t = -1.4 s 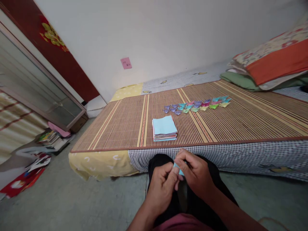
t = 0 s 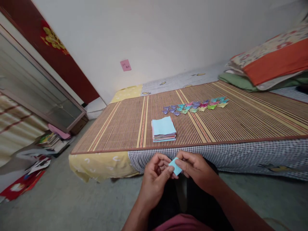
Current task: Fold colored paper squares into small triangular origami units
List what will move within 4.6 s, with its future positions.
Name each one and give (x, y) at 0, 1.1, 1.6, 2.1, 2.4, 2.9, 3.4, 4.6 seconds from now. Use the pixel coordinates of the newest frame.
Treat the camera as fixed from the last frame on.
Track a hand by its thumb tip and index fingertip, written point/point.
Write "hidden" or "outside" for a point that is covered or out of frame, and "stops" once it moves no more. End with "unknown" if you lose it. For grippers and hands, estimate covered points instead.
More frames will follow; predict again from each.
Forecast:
small folded light blue paper: (176, 166) (173, 162) (172, 163) (171, 162) (170, 162) (175, 166) (175, 166) (171, 162)
left hand: (175, 165)/(170, 165) (172, 167)/(173, 165) (171, 163)/(171, 167) (170, 162)/(170, 166) (170, 161)/(168, 165) (174, 164)/(172, 168) (175, 163)/(172, 168) (171, 159)/(174, 168)
right hand: (174, 159)/(178, 168) (178, 166)/(176, 166) (175, 163)/(178, 168) (173, 162)/(177, 166) (172, 161)/(175, 167) (174, 158)/(178, 166) (173, 161)/(176, 168) (170, 162)/(174, 167)

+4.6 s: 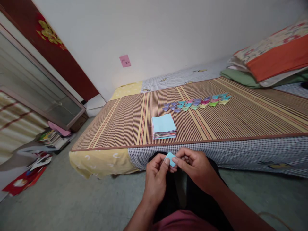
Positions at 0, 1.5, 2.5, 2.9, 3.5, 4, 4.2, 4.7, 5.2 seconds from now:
small folded light blue paper: (171, 159) (169, 160) (179, 160) (172, 157) (172, 157) (171, 155) (170, 154) (169, 155) (167, 156)
left hand: (171, 156)/(175, 165) (172, 157)/(172, 166) (174, 164)/(175, 157) (168, 160)/(169, 158) (172, 160)/(170, 156) (174, 161)/(171, 156) (171, 158)/(170, 156) (170, 157)/(169, 160) (169, 156)/(163, 156)
right hand: (170, 159)/(175, 164) (173, 159)/(177, 166) (178, 160)/(179, 160) (179, 160)/(174, 156) (177, 159)/(176, 160) (175, 159)/(173, 161) (175, 158)/(173, 161) (173, 157)/(175, 163) (171, 156)/(173, 157)

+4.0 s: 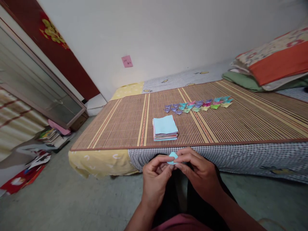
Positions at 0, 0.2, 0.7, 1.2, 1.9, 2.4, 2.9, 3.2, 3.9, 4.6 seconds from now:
small folded light blue paper: (173, 158) (172, 157) (171, 158) (169, 159) (170, 158) (170, 158) (172, 158) (172, 157) (169, 119) (169, 109)
left hand: (176, 164)/(173, 159) (173, 162)/(172, 159) (172, 161)/(171, 163) (171, 160)/(165, 159) (171, 157)/(168, 162) (172, 158)/(168, 163) (173, 158)/(172, 168) (176, 158)/(173, 165) (169, 112)/(166, 121) (169, 105)/(167, 108)
right hand: (177, 162)/(175, 165) (177, 161)/(175, 165) (175, 160)/(177, 167) (173, 159)/(175, 161) (172, 159)/(173, 164) (173, 158)/(173, 165) (173, 159)/(177, 168) (174, 157)/(176, 165) (169, 116)/(171, 124) (172, 108)/(170, 112)

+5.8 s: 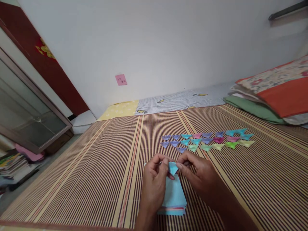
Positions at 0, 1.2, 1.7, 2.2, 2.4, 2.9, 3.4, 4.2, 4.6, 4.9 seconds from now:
small folded light blue paper: (173, 168) (177, 170) (176, 166) (177, 166) (178, 165) (181, 165) (177, 162) (177, 163) stops
left hand: (169, 157)/(172, 164) (175, 163)/(174, 168) (171, 161)/(172, 165) (172, 161)/(176, 168) (172, 161)/(176, 168) (176, 164)/(182, 167) (173, 165)/(174, 159) (173, 163)/(178, 158) (173, 162)/(176, 164) (175, 163)/(175, 167)
right hand: (178, 162)/(179, 170) (183, 163)/(183, 170) (184, 161)/(185, 168) (183, 163)/(180, 165) (185, 163)/(178, 164) (182, 165)/(176, 164) (182, 160)/(180, 164) (180, 160)/(178, 165) (179, 160)/(178, 166) (179, 161)/(178, 168)

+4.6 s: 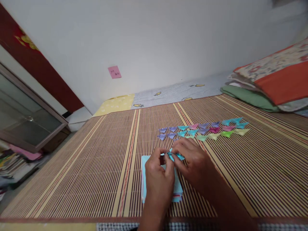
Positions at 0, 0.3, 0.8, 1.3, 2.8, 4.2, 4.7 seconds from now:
small folded light blue paper: (174, 155) (174, 156) (174, 157) (174, 157) (175, 159) (177, 159) (177, 161)
left hand: (168, 154)/(172, 155) (170, 155)/(170, 158) (172, 155)/(169, 158) (171, 155)/(168, 158) (167, 156)/(172, 160) (172, 158)/(179, 161) (171, 160)/(178, 162)
right hand: (174, 152)/(173, 158) (174, 153)/(173, 160) (174, 154)/(171, 158) (175, 154)/(174, 161) (176, 154)/(175, 160) (181, 153)/(179, 160) (178, 155)/(180, 163)

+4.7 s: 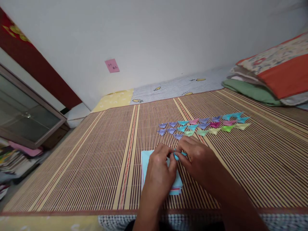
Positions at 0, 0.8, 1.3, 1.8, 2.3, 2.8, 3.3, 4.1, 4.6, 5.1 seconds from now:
small folded light blue paper: (177, 155) (174, 154) (171, 154) (169, 152) (168, 148) (170, 147) (175, 153) (175, 159) (170, 159) (170, 160)
left hand: (171, 154)/(178, 157) (165, 142)/(168, 143) (171, 149)/(174, 146) (174, 150)/(169, 139) (173, 147)/(166, 138) (170, 144)/(168, 140) (170, 156)/(183, 149) (174, 156)/(177, 160) (168, 157)/(170, 158) (170, 160)/(168, 157)
right hand: (178, 150)/(180, 157) (176, 150)/(178, 157) (175, 151)/(175, 159) (176, 148)/(171, 148) (177, 149)/(177, 153) (179, 149)/(181, 155) (181, 151)/(181, 156) (177, 153)/(180, 161) (170, 152)/(174, 161) (172, 153)/(175, 160)

